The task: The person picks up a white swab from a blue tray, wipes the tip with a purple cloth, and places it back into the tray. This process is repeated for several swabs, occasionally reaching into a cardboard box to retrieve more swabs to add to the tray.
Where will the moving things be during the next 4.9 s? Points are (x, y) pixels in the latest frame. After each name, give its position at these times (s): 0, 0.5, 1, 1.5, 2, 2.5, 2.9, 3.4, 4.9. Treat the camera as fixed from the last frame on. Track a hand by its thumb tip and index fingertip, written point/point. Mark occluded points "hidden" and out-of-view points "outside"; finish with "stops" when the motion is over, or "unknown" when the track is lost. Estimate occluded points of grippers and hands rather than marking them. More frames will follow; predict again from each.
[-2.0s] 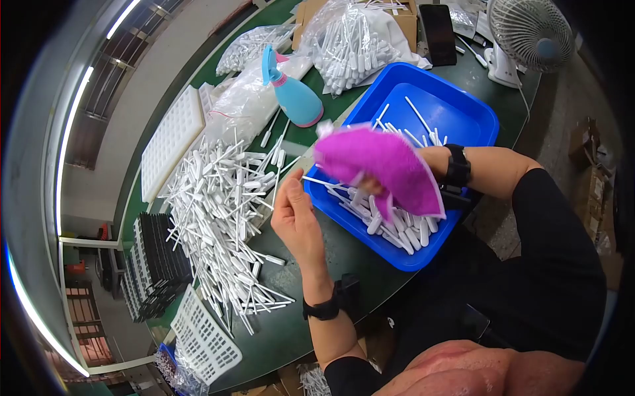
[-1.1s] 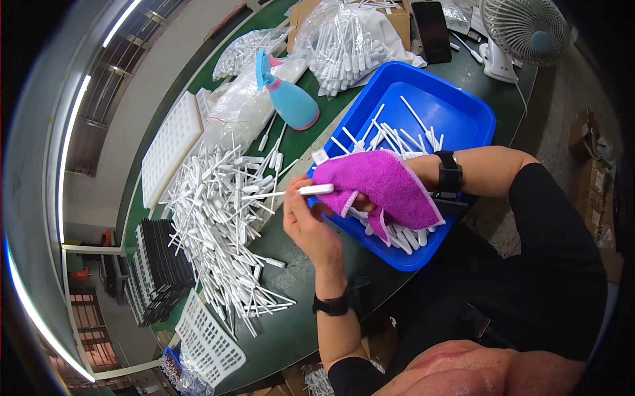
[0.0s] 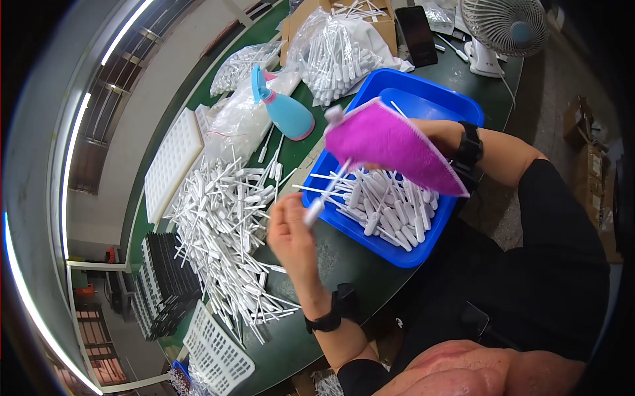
purple cloth: (392, 144) (378, 28) (355, 185) (365, 213) (330, 284) (322, 281) stops
left hand: (293, 201)/(308, 204) (289, 204)/(301, 202) (307, 275)/(305, 273) (348, 234)/(343, 218) (316, 281)/(314, 279) (329, 237)/(326, 236) (325, 244)/(319, 243) (315, 249)/(307, 248) (327, 205)/(340, 195)
right hand: (360, 152)/(352, 155) (350, 9)/(350, 16) (308, 156)/(304, 170) (363, 236)/(328, 216) (344, 12)/(340, 5) (354, 19)/(350, 16) (354, 15)/(349, 10) (344, 10)/(347, 11) (320, 185)/(308, 188)

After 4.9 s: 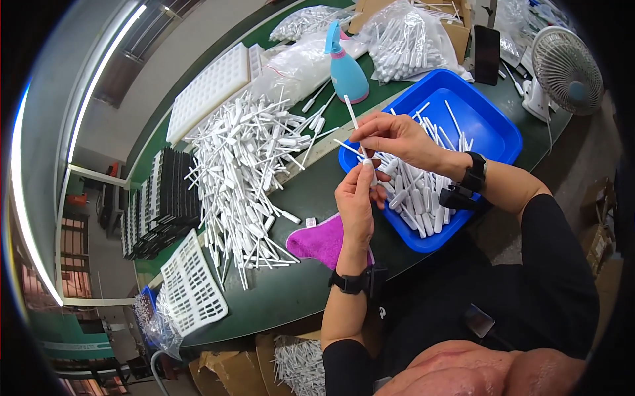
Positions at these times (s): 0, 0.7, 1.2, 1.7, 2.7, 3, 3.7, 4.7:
white swab: (358, 134) (380, 143) (396, 149) outside hidden hidden hidden hidden
white swab: hidden hidden hidden hidden hidden hidden outside (366, 140)
left hand: (365, 165)/(378, 162) (371, 174)/(381, 175) (378, 176)/(387, 179) (374, 173)/(383, 171) (378, 189)/(386, 187) (379, 189)/(387, 187) (379, 181)/(388, 181) (364, 172)/(371, 163)
right hand: (367, 144)/(354, 142) (378, 120)/(368, 131) (404, 124)/(400, 148) outside (434, 20)/(438, 21) (432, 19)/(435, 20) outside (369, 98)/(352, 98)

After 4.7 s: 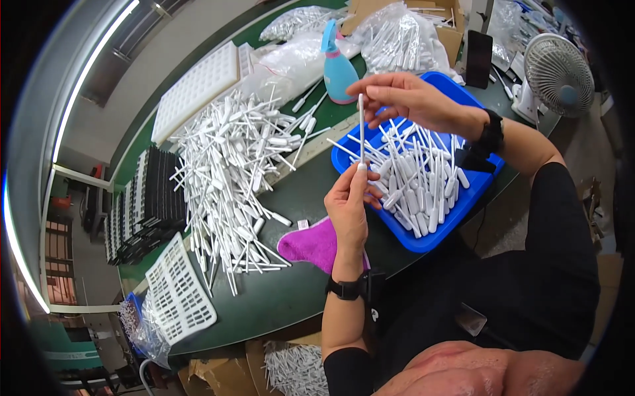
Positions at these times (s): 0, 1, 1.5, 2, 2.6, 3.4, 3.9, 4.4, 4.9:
purple cloth: (316, 246) (316, 246) (316, 246) (313, 238) (390, 189) (389, 149) (392, 141) (388, 137) (408, 128)
white swab: hidden hidden hidden hidden hidden (272, 177) (283, 156) (287, 156) (409, 183)
left hand: (360, 170)/(366, 161) (377, 171)/(385, 169) (370, 209)/(365, 210) (334, 243)/(329, 245) (263, 240)/(263, 234) (267, 209)/(273, 200) (284, 187)/(293, 181) (288, 185)/(298, 180) (408, 195)/(406, 191)
right hand: (369, 94)/(350, 94) outside (436, 199)/(418, 197) (376, 244)/(359, 241) (384, 198)/(361, 182) (386, 131)/(363, 122) (378, 132)/(358, 123) (390, 113)/(366, 113) (395, 112)/(388, 120)

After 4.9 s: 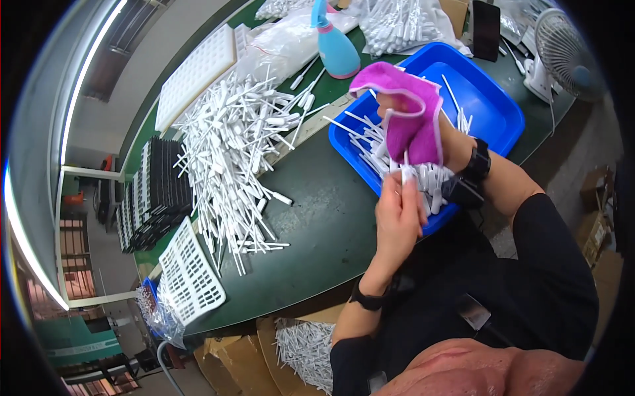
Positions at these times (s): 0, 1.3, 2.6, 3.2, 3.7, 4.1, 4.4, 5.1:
purple cloth: (407, 107) (365, 160) (516, 130) (418, 120) (390, 132) (392, 128) (383, 123) (362, 123)
blue plastic tray: (429, 137) (429, 137) (411, 154) stops
white swab: (407, 166) (277, 181) hidden hidden hidden hidden hidden hidden
white swab: hidden hidden hidden (277, 200) (274, 166) (280, 157) (283, 153) (388, 157)
left hand: (405, 179)/(404, 174) (231, 207)/(243, 193) (399, 169)/(371, 155) (293, 202)/(288, 214) (288, 164)/(292, 151) (291, 161)/(293, 147) (295, 156)/(298, 145) (378, 151)/(383, 152)
right hand: (390, 91)/(383, 99) (366, 180)/(345, 143) (521, 124)/(512, 108) (408, 98)/(379, 99) (371, 102)/(349, 118) (374, 98)/(353, 113) (376, 92)/(352, 103) (367, 107)/(358, 131)

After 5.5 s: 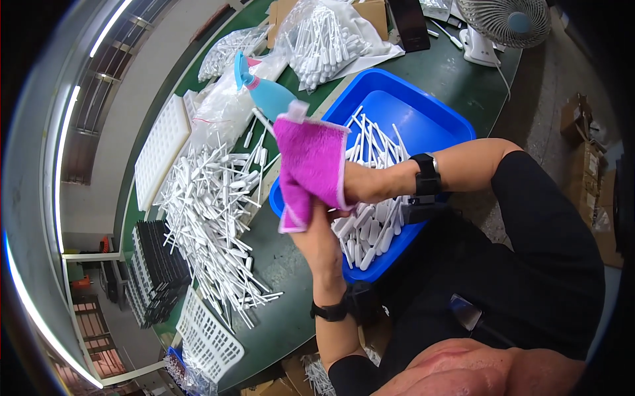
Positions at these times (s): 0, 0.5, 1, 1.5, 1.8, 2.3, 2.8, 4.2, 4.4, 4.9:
purple cloth: (311, 166) (328, 188) (332, 145) (342, 153) (346, 154) (345, 156) (346, 152) (320, 157) (328, 149) (325, 189)
white swab: (268, 126) (245, 195) (277, 220) (381, 257) stops
white swab: hidden hidden hidden hidden (219, 260) (232, 185) (249, 186) (298, 147) (282, 136) (266, 216)
left hand: (317, 186)/(321, 182) (275, 191)/(285, 181) (262, 204)/(275, 199) (248, 264)/(250, 268) (232, 248)/(234, 250) (241, 217)/(246, 206) (260, 211)/(268, 201) (324, 181)/(343, 179) (307, 197)/(319, 202) (237, 220)/(251, 209)
right hand: (305, 180)/(297, 192) (319, 194)/(303, 188) (328, 143)/(308, 132) (340, 165)/(314, 146) (340, 132)/(319, 146) (328, 133)/(312, 144) (335, 135)/(316, 141) (310, 149)/(301, 161) (320, 171)/(305, 162) (312, 198)/(295, 179)

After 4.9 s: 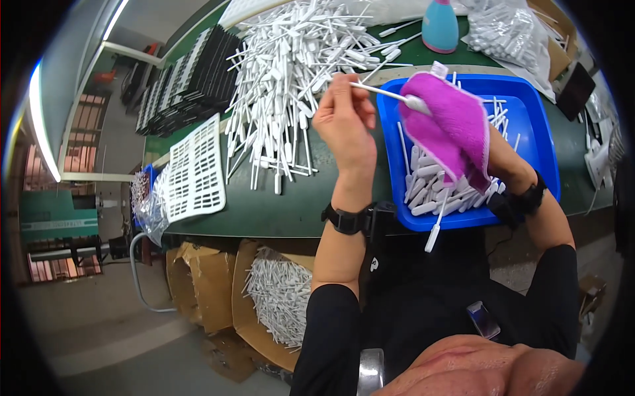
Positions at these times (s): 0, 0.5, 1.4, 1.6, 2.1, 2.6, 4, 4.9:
purple cloth: (446, 124) (486, 104) (439, 124) (449, 131) (456, 126) (488, 97) (497, 100) (449, 139)
white swab: (389, 95) (413, 154) hidden hidden hidden hidden hidden hidden
white swab: hidden (311, 110) (393, 80) (423, 83) (424, 86) (396, 56) (482, 149) (389, 100)
left hand: (351, 77)/(372, 79) (319, 118)/(309, 132) (393, 90)/(390, 81) (420, 99)/(423, 99) (415, 106)/(402, 104) (411, 82)/(410, 85) (479, 137)/(486, 158) (349, 68)/(376, 89)
right hand: (435, 120)/(424, 93) (506, 102)/(471, 79) (441, 113)/(423, 106) (440, 111)/(425, 113) (455, 106)/(440, 96) (496, 77)/(474, 67) (508, 79)/(492, 81) (447, 126)/(426, 124)

